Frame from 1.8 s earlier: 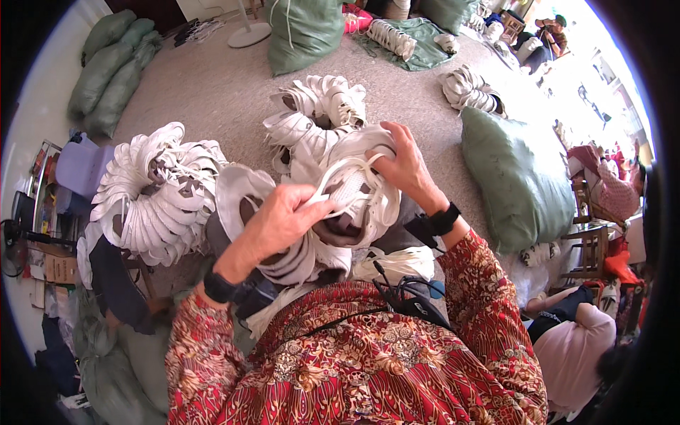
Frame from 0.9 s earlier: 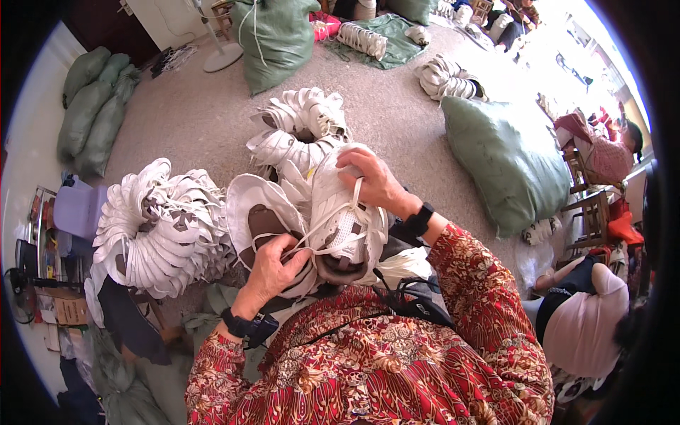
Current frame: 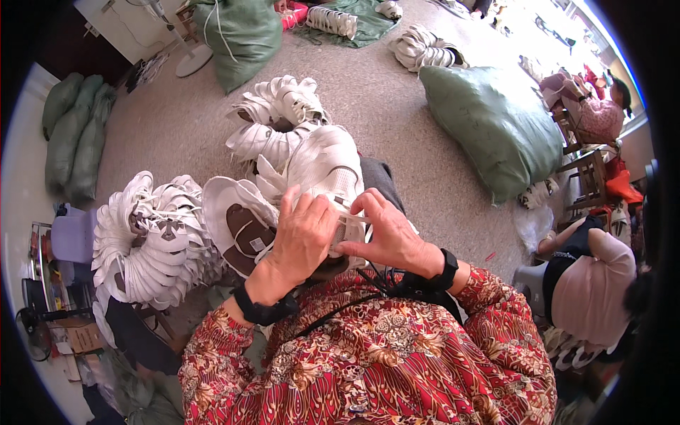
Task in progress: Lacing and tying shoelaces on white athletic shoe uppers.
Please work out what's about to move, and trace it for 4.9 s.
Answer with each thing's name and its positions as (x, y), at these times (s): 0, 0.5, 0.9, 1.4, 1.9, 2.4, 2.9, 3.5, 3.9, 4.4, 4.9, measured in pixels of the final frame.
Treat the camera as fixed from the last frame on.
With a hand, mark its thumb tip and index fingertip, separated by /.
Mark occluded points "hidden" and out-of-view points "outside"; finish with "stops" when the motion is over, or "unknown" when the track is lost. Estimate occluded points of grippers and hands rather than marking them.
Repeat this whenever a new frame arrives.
white athletic shoe upper: (336, 216) (331, 221) (333, 222) (317, 206) (329, 209) stops
white shoelace: (346, 216) (294, 233) (323, 230) (309, 197) (322, 211) (331, 207) (333, 209) (326, 217) (320, 220) (332, 213) (329, 207)
left hand: (332, 224)/(332, 216) (215, 245)/(211, 246) (293, 260)/(287, 237) (295, 192)/(289, 184) (314, 225)/(307, 204) (335, 241)/(328, 225) (336, 233)/(335, 225) (306, 241)/(305, 241) (301, 253)/(299, 248) (333, 241)/(335, 228) (328, 227)/(330, 225)
right hand: (344, 242)/(355, 215) (356, 231)/(361, 222) (371, 222)/(363, 225) (334, 222)/(338, 195) (346, 217)/(347, 215) (358, 213)/(351, 216) (350, 225)/(347, 222) (350, 238)/(354, 211) (352, 239)/(354, 216) (362, 227)/(358, 225) (363, 229)/(358, 226)

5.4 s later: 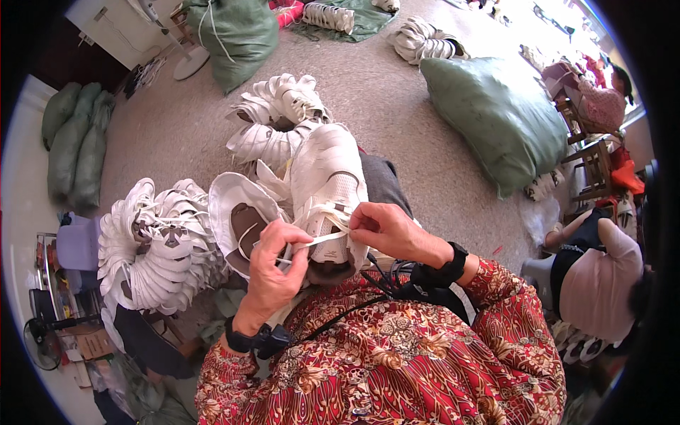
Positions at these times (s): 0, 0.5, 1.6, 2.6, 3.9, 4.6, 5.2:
white athletic shoe upper: (334, 219) (336, 224) (335, 227) (338, 229) (342, 230) (341, 226) (334, 225)
white shoelace: (327, 226) (336, 219) (337, 221) (358, 215) (367, 219) (351, 223) (318, 213)
left hand: (306, 251)/(309, 239) (326, 234)/(324, 214) (319, 230)/(328, 208) (285, 223)/(289, 216) (322, 227)/(318, 225) (324, 236)/(323, 231) (310, 233)/(309, 216)
right hand: (354, 233)/(356, 227) (358, 235)/(358, 238) (345, 227)/(341, 213) (446, 178)/(435, 177) (441, 182)/(438, 177) (355, 248)/(345, 252) (328, 214)/(323, 220)

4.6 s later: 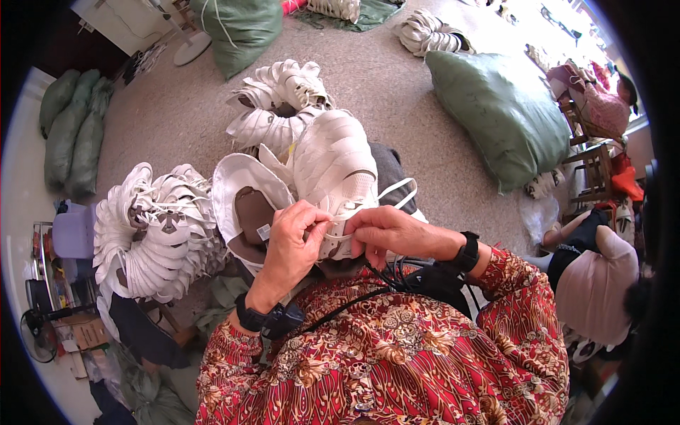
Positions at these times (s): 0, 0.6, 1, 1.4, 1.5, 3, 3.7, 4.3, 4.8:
white athletic shoe upper: (345, 212) (338, 212) (335, 207) (331, 216) (332, 219) (331, 226) (339, 223) stops
white shoelace: (356, 210) (322, 199) (327, 202) (319, 204) (320, 202) (332, 223) (341, 218) stops
left hand: (328, 222)/(327, 218) (314, 219)/(313, 201) (330, 224)/(320, 199) (320, 222)/(309, 204) (316, 219)/(306, 203) (319, 225)/(314, 227) (319, 222)/(312, 211) (318, 255)/(310, 246) (326, 274)/(324, 255)
right hand: (360, 236)/(348, 239) (332, 200)/(326, 206) (336, 204)/(332, 201) (327, 209)/(325, 214) (324, 210)/(323, 212) (358, 231)/(368, 231) (398, 245)/(402, 245) (378, 221)/(377, 216) (374, 228)/(375, 231)

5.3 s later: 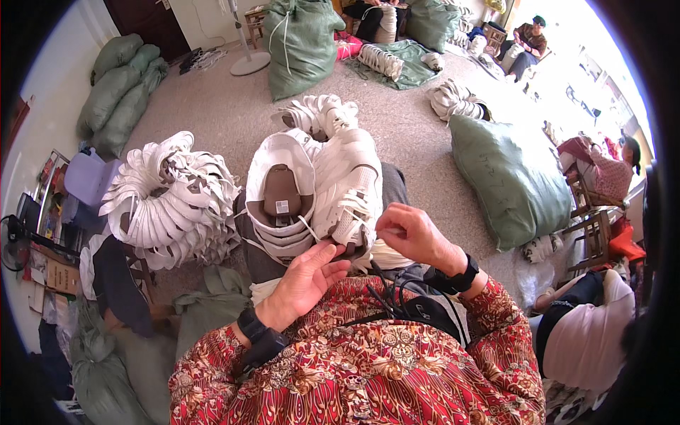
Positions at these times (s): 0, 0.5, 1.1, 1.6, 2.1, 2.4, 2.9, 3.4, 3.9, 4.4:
white shoelace: (351, 212) (355, 213) (345, 212) (340, 208) (360, 219) (353, 215) (338, 196) (344, 207) (336, 198) (331, 200)
left hand: (330, 246)/(336, 242) (349, 225)/(358, 221) (348, 219)/(355, 216) (344, 220)/(353, 220) (350, 217)/(358, 212) (348, 216)/(356, 214) (356, 228)/(359, 219) (353, 220)/(357, 216) (354, 224)/(358, 216) (355, 227)/(355, 217)
right hand: (381, 232)/(384, 228) (374, 241)/(380, 239) (355, 210)/(355, 225) (358, 223)/(366, 231) (420, 239)/(420, 246) (432, 255)/(437, 261) (362, 211)/(368, 220) (379, 237)/(385, 237) (364, 215)/(364, 214) (360, 216)/(364, 216)

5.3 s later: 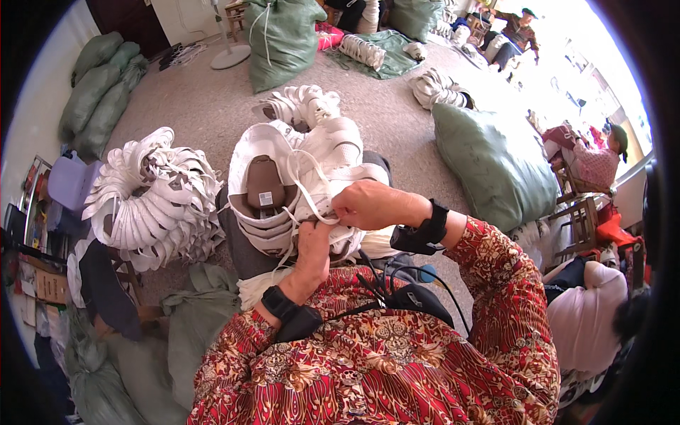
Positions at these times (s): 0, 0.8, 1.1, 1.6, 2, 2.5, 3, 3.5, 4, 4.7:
white athletic shoe upper: (342, 210) (345, 201) (341, 199) (340, 196) (341, 197) (343, 202) (340, 198) (325, 178) (327, 177) (337, 185)
white shoelace: (314, 194) (328, 195) (329, 195) (339, 203) (343, 202) (346, 210) (335, 205) (316, 181) (316, 175) (333, 196)
left hand: (334, 213)/(340, 206) (335, 211)/(340, 207) (334, 215)/(339, 213) (324, 207)/(331, 204) (324, 210)/(331, 206) (327, 209)/(331, 203) (328, 225)/(327, 204) (318, 204)/(320, 191) (321, 197)/(320, 187) (325, 230)/(325, 238)
right hand: (344, 217)/(348, 214) (355, 231)/(364, 229) (355, 230)/(361, 226) (395, 236)/(401, 237) (416, 234)/(418, 234) (367, 243)/(369, 248) (365, 198)/(362, 208) (332, 161)/(336, 169) (334, 156)/(335, 162) (352, 159)/(351, 169)

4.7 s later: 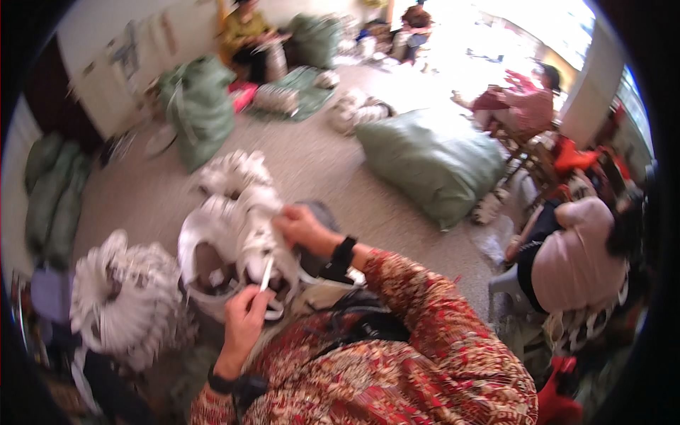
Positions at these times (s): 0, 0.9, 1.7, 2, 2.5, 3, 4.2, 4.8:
white shoelace: (266, 260) (272, 260) (274, 262) (269, 262) (287, 259) (292, 248) (269, 257) (271, 259)
left hand: (267, 294)/(271, 300) (274, 293)/(273, 289) (283, 302)/(282, 301) (267, 308)/(271, 308) (259, 308)/(257, 295) (253, 299)/(261, 292) (271, 277)/(279, 268) (270, 279)/(279, 270)
right hand: (274, 221)/(277, 229) (289, 254)/(289, 250) (278, 274)/(293, 273) (296, 282)/(297, 279) (321, 235)/(310, 241) (415, 177)/(407, 175) (289, 263)/(290, 268) (289, 264)/(294, 269)

